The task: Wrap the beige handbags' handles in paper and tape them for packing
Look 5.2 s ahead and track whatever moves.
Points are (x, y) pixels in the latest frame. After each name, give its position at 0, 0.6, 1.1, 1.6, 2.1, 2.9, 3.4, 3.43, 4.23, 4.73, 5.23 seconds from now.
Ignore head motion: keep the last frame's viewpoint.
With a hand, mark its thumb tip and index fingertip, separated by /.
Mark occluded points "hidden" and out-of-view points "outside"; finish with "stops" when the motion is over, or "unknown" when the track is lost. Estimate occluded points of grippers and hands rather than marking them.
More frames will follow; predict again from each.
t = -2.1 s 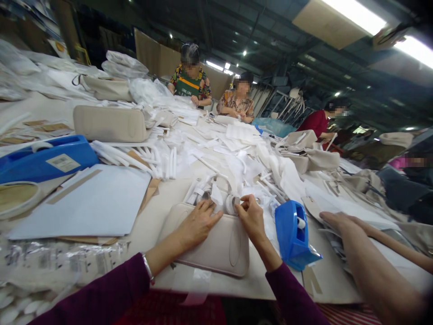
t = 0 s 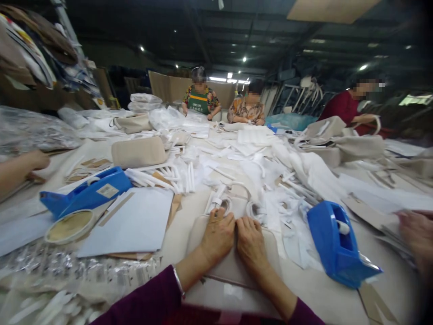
white foam rod: hidden hidden (145, 177) (194, 148) (316, 249) (292, 244) hidden hidden hidden hidden hidden
white paper strip: (232, 302) (232, 302) (232, 302) (232, 302) (232, 302) (232, 302) (232, 302) (232, 302) (241, 187) (234, 182) (234, 215)
left hand: (233, 225)/(236, 223) (243, 246)/(240, 225) unknown
right hand: (242, 228)/(236, 228) (242, 226)/(238, 224) (166, 182)/(161, 179) (218, 173)/(214, 171) (353, 283)/(343, 273) (298, 249)/(289, 244) (276, 243)/(269, 230) (276, 243)/(269, 229) (241, 179)/(247, 182) (225, 170)/(228, 169) (234, 237)/(225, 239)

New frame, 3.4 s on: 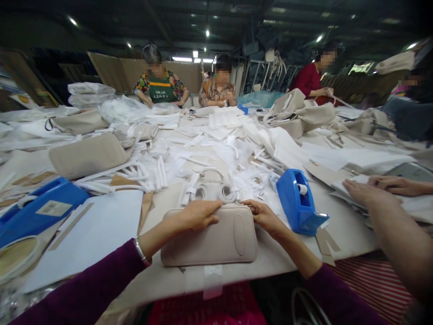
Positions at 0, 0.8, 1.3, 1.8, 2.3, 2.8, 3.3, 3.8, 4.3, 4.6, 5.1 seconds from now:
beige handbag: (211, 232) (212, 229) (211, 230) (207, 229) (212, 226) (206, 229) (207, 231) (205, 233) (198, 233) (202, 231) (204, 228)
white paper strip: (212, 281) (211, 174) (200, 171) (206, 202) (208, 211) (212, 218) (214, 252) (210, 253) (208, 229) (213, 228) (211, 215)
left hand: (217, 220)/(222, 211) (215, 197)/(214, 185) (213, 199)/(212, 187) (194, 195)/(205, 184) (201, 196)/(212, 193) (206, 240)/(219, 230) (207, 242)/(217, 230) (208, 244)/(215, 229) (194, 240)/(199, 233) (203, 246)/(209, 230) (204, 242)/(216, 227)
right hand: (245, 219)/(240, 208) (209, 166)/(216, 168) (188, 160)/(191, 158) (204, 225)/(194, 230) (201, 242)/(193, 249) (213, 275)/(200, 267) (214, 308)/(198, 302) (200, 312)/(184, 314) (209, 214)/(207, 220) (210, 211)/(210, 215) (325, 187)/(318, 186)

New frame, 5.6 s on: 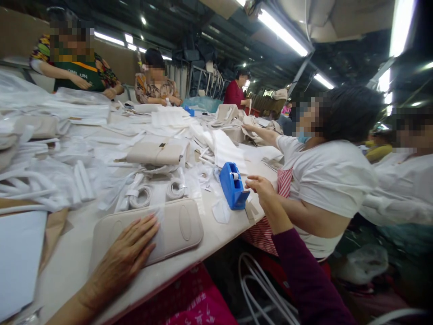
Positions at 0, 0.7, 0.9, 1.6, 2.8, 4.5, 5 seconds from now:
beige handbag: (157, 152) (157, 152) (157, 152) (157, 152) (163, 141) (174, 140) (174, 140)
white paper strip: (156, 217) (151, 227) (143, 236) (140, 235) (148, 202) hidden hidden
piece of clear tape: (246, 181) (209, 212) (152, 216) (141, 214) hidden hidden hidden
left hand: (151, 245)/(161, 224) (149, 247)/(160, 229) (149, 247)/(158, 229) (149, 246)/(158, 228) (145, 238)/(155, 227) unknown
right hand: (248, 180)/(249, 179) (209, 214)/(212, 222) (163, 217)/(163, 223) (145, 208)/(150, 209) (166, 143)/(151, 139) unknown

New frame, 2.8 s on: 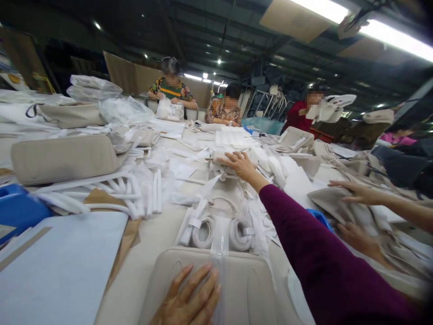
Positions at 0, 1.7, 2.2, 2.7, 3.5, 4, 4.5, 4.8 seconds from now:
beige handbag: (213, 280) hidden hidden outside stops
beige handbag: (230, 162) (239, 162) stops
white paper strip: (219, 253) hidden hidden outside stops
brown hang tag: hidden hidden hidden (145, 172) (292, 244) (302, 278) (296, 254) (272, 224)

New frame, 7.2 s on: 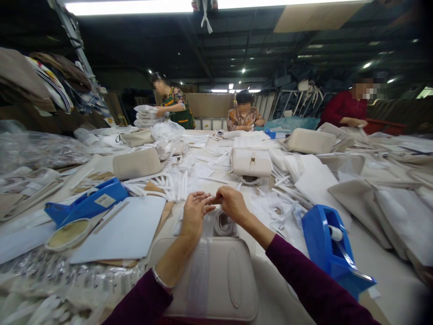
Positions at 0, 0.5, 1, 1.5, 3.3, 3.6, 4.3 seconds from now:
beige handbag: (204, 274) (204, 274) (204, 274) (202, 274) (168, 132) (171, 140) (173, 138)
white paper strip: (200, 273) (200, 273) (200, 273) (200, 273) (167, 124) (170, 134) (181, 121)
brown hang tag: (216, 200) (210, 197) (232, 189) (214, 206) hidden hidden hidden
left hand: (208, 199)/(205, 195) (204, 192)/(210, 193) (218, 204)/(224, 199) (162, 225)/(164, 220) (160, 123)/(161, 127) (167, 135)/(161, 136) (225, 154)/(236, 152)
right hand: (220, 200)/(218, 200) (217, 202)/(213, 201) (234, 193)/(232, 190) (250, 265)/(244, 250) (178, 132)/(180, 133) (178, 138)/(183, 140) (271, 175)/(278, 166)

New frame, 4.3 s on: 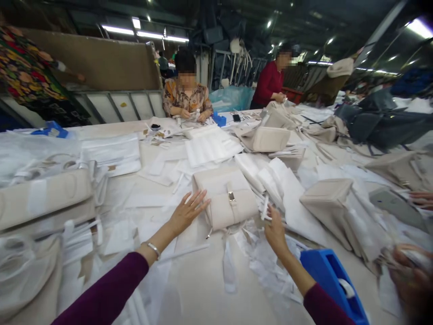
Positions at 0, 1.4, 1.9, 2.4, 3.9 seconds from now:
beige handbag: (227, 196) outside outside outside outside
right hand: (266, 224)/(267, 205) outside outside outside outside

